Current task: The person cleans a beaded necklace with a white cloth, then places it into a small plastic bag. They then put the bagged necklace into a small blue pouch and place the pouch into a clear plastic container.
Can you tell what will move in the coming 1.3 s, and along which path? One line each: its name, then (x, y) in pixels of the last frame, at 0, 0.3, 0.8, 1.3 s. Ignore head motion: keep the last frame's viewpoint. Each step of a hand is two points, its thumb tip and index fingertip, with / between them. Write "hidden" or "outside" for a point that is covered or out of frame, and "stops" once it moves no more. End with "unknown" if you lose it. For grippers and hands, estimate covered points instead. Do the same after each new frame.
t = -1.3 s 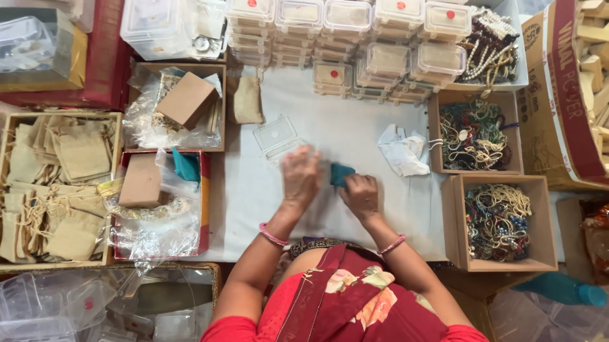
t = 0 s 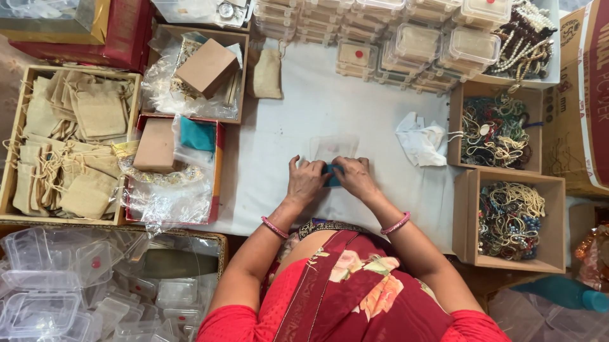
clear plastic hinged container with red sticker: (334, 163) (334, 165) (334, 169) (328, 179)
left hand: (329, 174)/(322, 165) (328, 174)/(323, 169) (326, 171)/(314, 155) (320, 206)/(318, 175)
right hand: (334, 170)/(335, 165) (337, 167)/(334, 165) (339, 169)/(360, 140) (342, 202)/(346, 182)

